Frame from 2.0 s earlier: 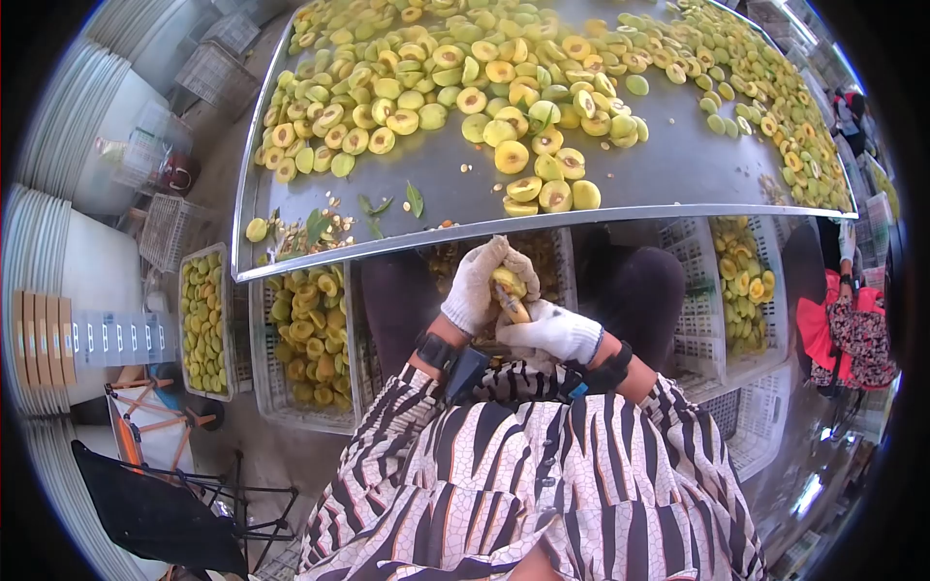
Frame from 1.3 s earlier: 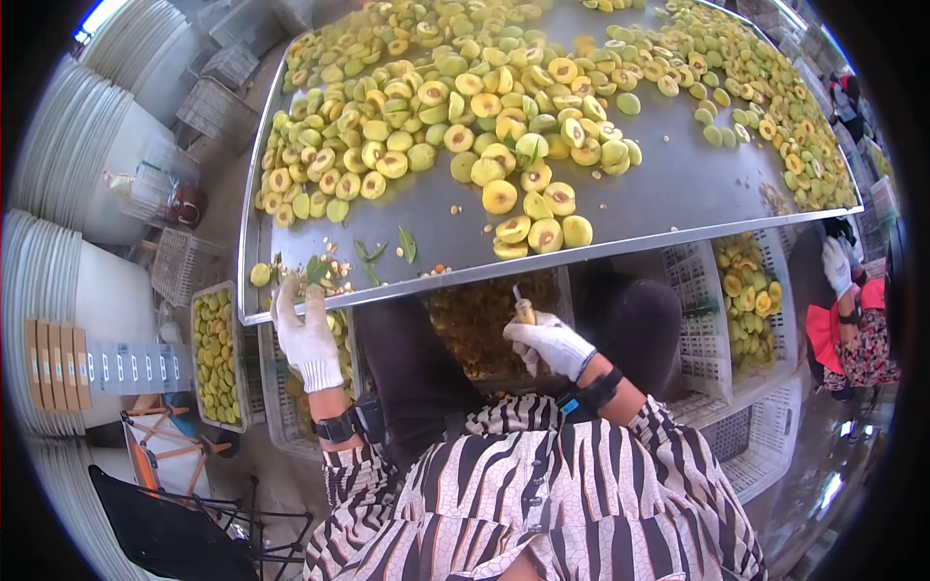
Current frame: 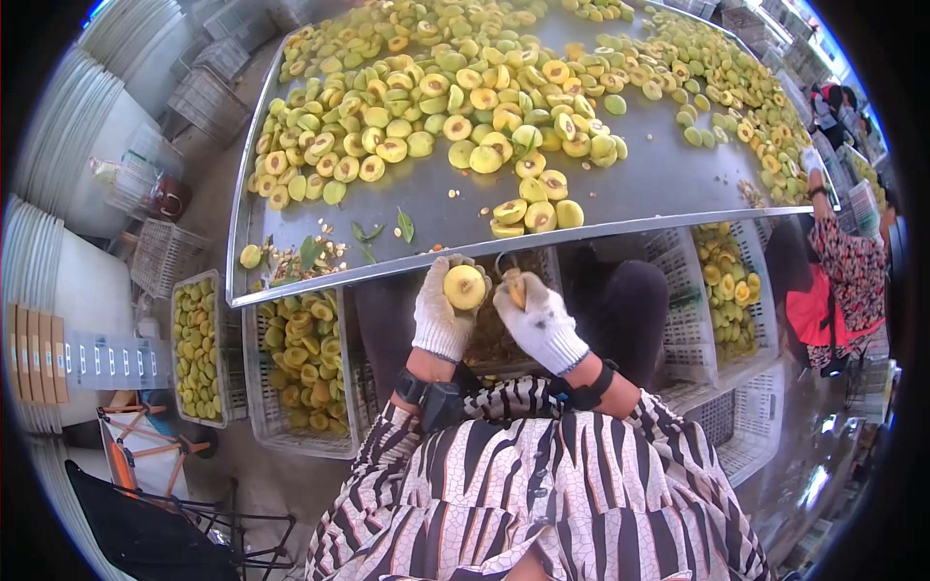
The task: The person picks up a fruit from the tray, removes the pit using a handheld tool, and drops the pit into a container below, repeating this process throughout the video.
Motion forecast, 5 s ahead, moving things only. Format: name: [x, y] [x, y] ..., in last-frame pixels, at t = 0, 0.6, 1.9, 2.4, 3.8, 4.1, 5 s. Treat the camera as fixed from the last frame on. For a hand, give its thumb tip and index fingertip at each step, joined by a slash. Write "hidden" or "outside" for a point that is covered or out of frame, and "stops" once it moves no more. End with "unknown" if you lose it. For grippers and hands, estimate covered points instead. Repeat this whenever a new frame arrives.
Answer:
wooden-handled pitting tool: [516, 288] [495, 313] [490, 313] [488, 313] [478, 320] [477, 320] [499, 306]
yellow-green peach half: [464, 286] [479, 293] [484, 289] [481, 286] [471, 296] [470, 292] [455, 277]
left hand: [444, 260]/[457, 259] [464, 265]/[476, 265] [466, 260]/[486, 264] [458, 253]/[474, 258] [439, 259]/[459, 279] [437, 258]/[456, 275] [418, 252]/[444, 252]
right hand: [497, 293]/[509, 286] [488, 329]/[497, 324] [482, 332]/[484, 332] [481, 338]/[479, 345] [477, 346]/[479, 348] [478, 340]/[482, 335] [489, 309]/[494, 293]

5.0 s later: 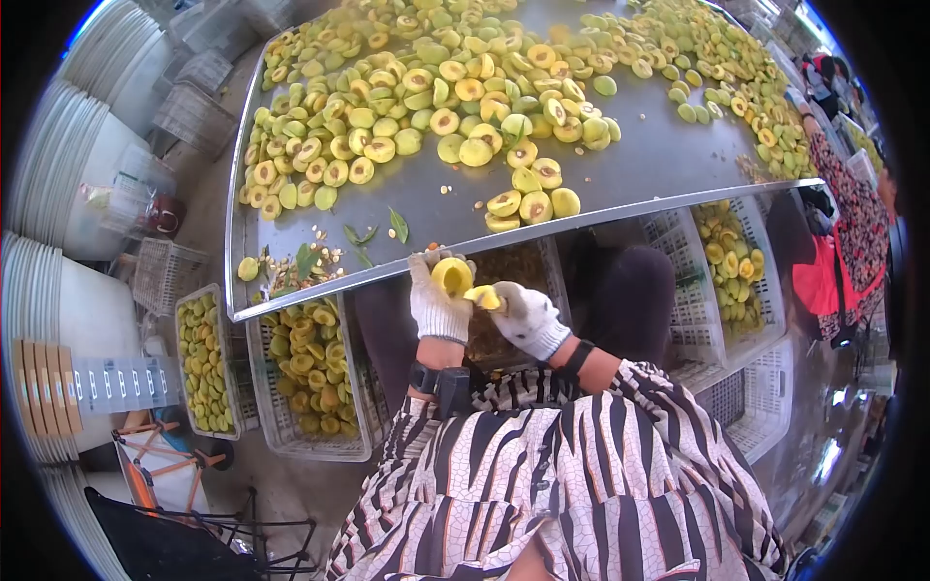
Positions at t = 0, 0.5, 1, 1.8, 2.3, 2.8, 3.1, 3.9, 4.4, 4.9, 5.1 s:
wooden-handled pitting tool: [498, 302] [509, 292] [508, 295] [514, 312] [537, 317] [569, 313] [714, 304] [649, 522] [653, 517] [597, 435] [494, 283]
yellow-green peach half: [452, 276] hidden hidden hidden hidden hidden [468, 366] [361, 408] stops
small yellow peach piece: [481, 296] [495, 270] [493, 279] [500, 299] [525, 314] [553, 331] [664, 317] hidden hidden hidden [464, 332]
left hand: [413, 253]/[439, 251] [487, 287]/[485, 268] [484, 289]/[485, 282] [491, 306]/[494, 308] [523, 339]/[519, 355] [541, 353]/[537, 352] [468, 339]/[473, 335] [338, 384]/[347, 383] [337, 389]/[344, 387] stops
right hand: [489, 306]/[492, 289] [492, 309]/[495, 314] [513, 305]/[514, 301] [519, 326]/[527, 320] [538, 338]/[541, 324] [566, 317]/[549, 317] [691, 322]/[654, 279] outside outside [591, 480]/[519, 490] [474, 333]/[458, 320]

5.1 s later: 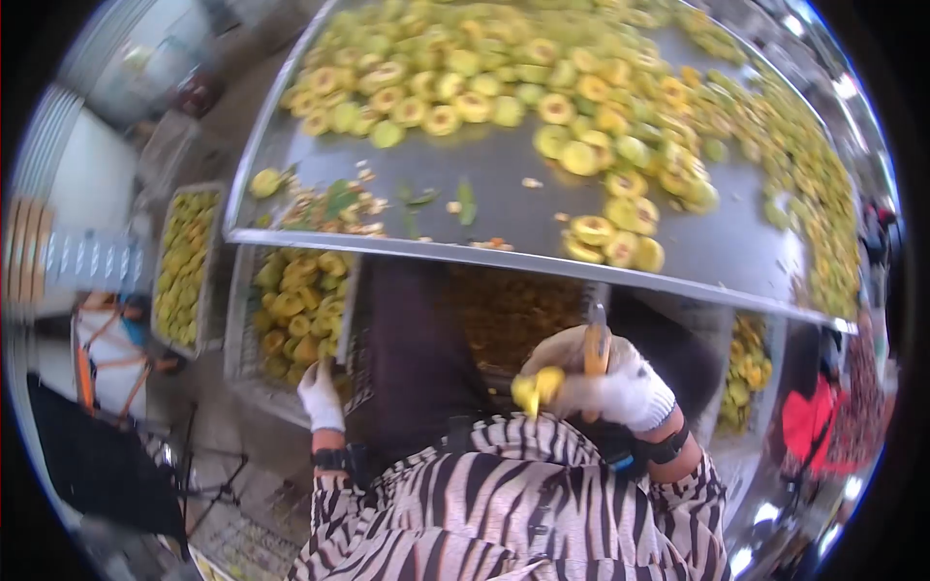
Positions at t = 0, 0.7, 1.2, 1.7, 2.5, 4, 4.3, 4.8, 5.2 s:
wooden-handled pitting tool: [596, 346] [549, 349] [544, 357] [559, 387] [530, 345] [589, 349] [551, 348] stops
yellow-green peach half: [591, 229] [591, 229] [591, 229] [591, 229] [591, 229] [511, 283] [525, 312] [541, 326] [546, 327]
left hand: [326, 358]/[328, 358] [285, 308]/[273, 304] [327, 269]/[318, 258] [303, 344]/[286, 332] [300, 345]/[297, 338] [482, 238]/[517, 248] [506, 265]/[532, 270] [520, 275]/[554, 302] [526, 272]/[559, 291]
right hand: [554, 399]/[531, 367] [540, 324]/[538, 327] [530, 336]/[529, 324] [544, 367]/[542, 352] [508, 351]/[509, 339] [572, 370]/[582, 353] [544, 368]/[556, 356] stops

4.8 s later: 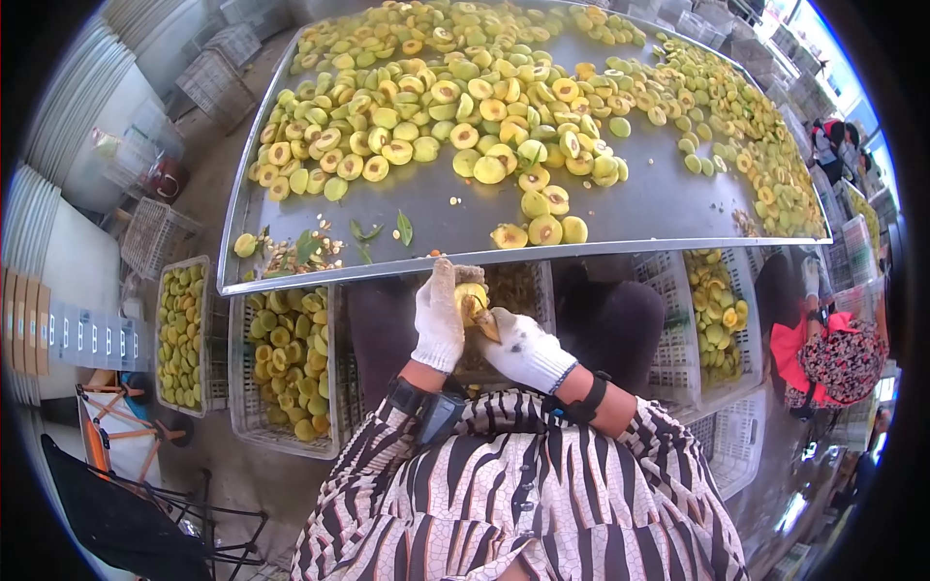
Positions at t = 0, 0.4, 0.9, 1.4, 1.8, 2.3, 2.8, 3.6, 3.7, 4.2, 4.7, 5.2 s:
wooden-handled pitting tool: [485, 322] [490, 324] [497, 324] [497, 334] [498, 342] [519, 322] [514, 304] [488, 304] [486, 308] [491, 318] [487, 324] [504, 331]
yellow-green peach half: [471, 301] [476, 301] [484, 302] [490, 312] [491, 319] [358, 307] hidden hidden hidden hidden hidden hidden
yellow-green peach half: [466, 163] [466, 163] [466, 163] [466, 163] [466, 163] [466, 163] [470, 165] [456, 283] [466, 288] [479, 293] [481, 300] [490, 312]
left hand: [437, 260]/[474, 278] [442, 257]/[477, 269] [453, 257]/[490, 276] [475, 255]/[498, 292] [495, 269]/[505, 318] [357, 276]/[364, 284] [469, 177]/[476, 149] [436, 249]/[456, 252] [444, 256]/[457, 254] [455, 271]/[473, 269] [463, 268]/[488, 283] [504, 275]/[512, 306]
right hand: [480, 340]/[488, 327] [482, 340]/[490, 328] [492, 341]/[495, 330] [488, 352]/[491, 346] [491, 364]/[497, 373] [514, 340]/[522, 339] [514, 314]/[517, 305] [478, 315]/[487, 306] [478, 321]/[486, 310] [480, 330]/[487, 321] [474, 347]/[475, 348] [499, 360]/[506, 370]

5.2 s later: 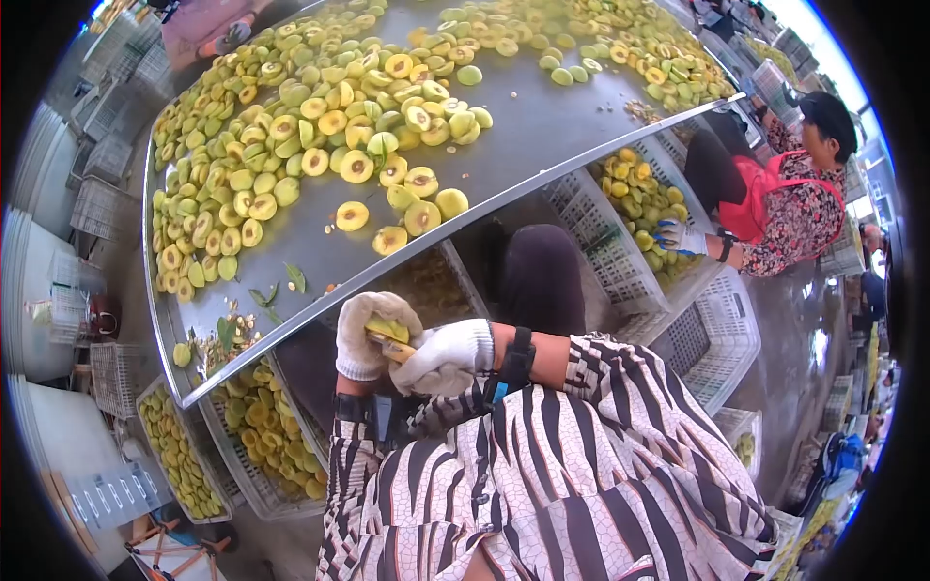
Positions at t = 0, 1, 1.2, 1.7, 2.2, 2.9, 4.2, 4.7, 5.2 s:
wooden-handled pitting tool: [395, 349] [421, 310] [419, 284] [394, 323] [401, 351] [420, 326] [386, 341] [394, 369] [413, 325]
yellow-green peach half: [352, 216] [354, 209] [334, 251] [362, 312] [375, 337] hidden hidden hidden hidden
yellow-green peach half: [389, 240] [389, 240] [389, 240] [389, 240] [389, 240] [389, 240] [361, 327] [382, 349] hidden
left hand: [369, 297]/[396, 319] [365, 214]/[349, 201] [315, 246]/[336, 232] [335, 289]/[357, 280] [346, 298]/[383, 314] [242, 378]/[232, 370] [320, 305]/[347, 306] [354, 309]/[384, 340] [240, 369]/[224, 362]
right hand: [402, 378]/[415, 384] [414, 324]/[424, 312] [404, 302]/[410, 302] [390, 343]/[400, 327] [396, 375]/[402, 370] [419, 343]/[427, 332] [390, 361]/[396, 349] [393, 398]/[406, 398] [412, 348]/[427, 352]

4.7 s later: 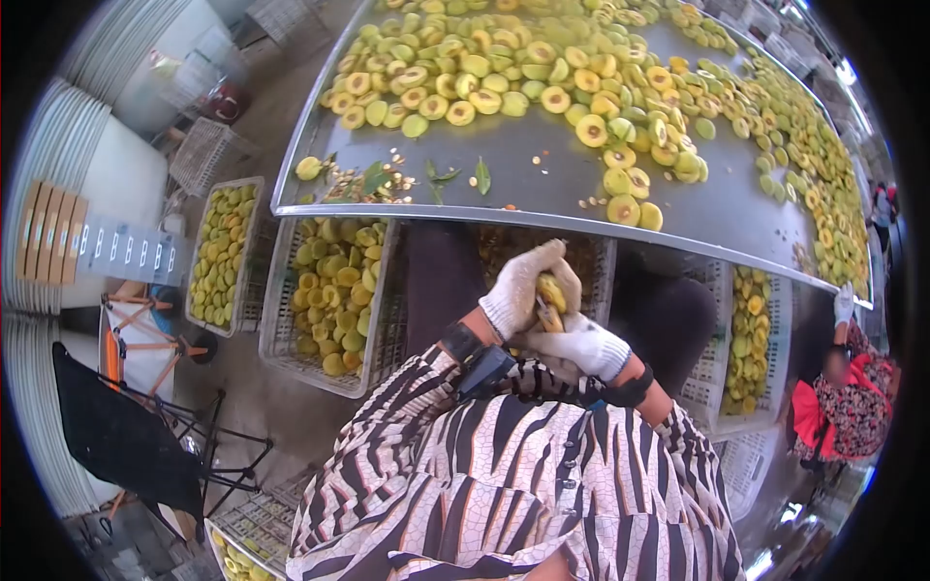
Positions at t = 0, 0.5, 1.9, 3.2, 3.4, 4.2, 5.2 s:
wooden-handled pitting tool: [549, 315] [571, 291] [562, 286] [570, 297] [568, 288] [541, 299] [548, 305]
yellow-green peach half: [623, 211] [623, 211] [549, 264] [561, 274] [561, 262] [542, 277] hidden
left hand: [557, 242]/[565, 286] [400, 215]/[382, 198] [540, 225]/[562, 237] [565, 247]/[575, 262] [552, 231]/[571, 238] [536, 226]/[542, 260] [557, 194]/[539, 167]
right hand: [533, 339]/[537, 347] [559, 309]/[566, 321] [559, 300]/[566, 293] [572, 313]/[575, 303] [563, 308]/[559, 312] [529, 325]/[535, 331] [554, 316]/[556, 312]

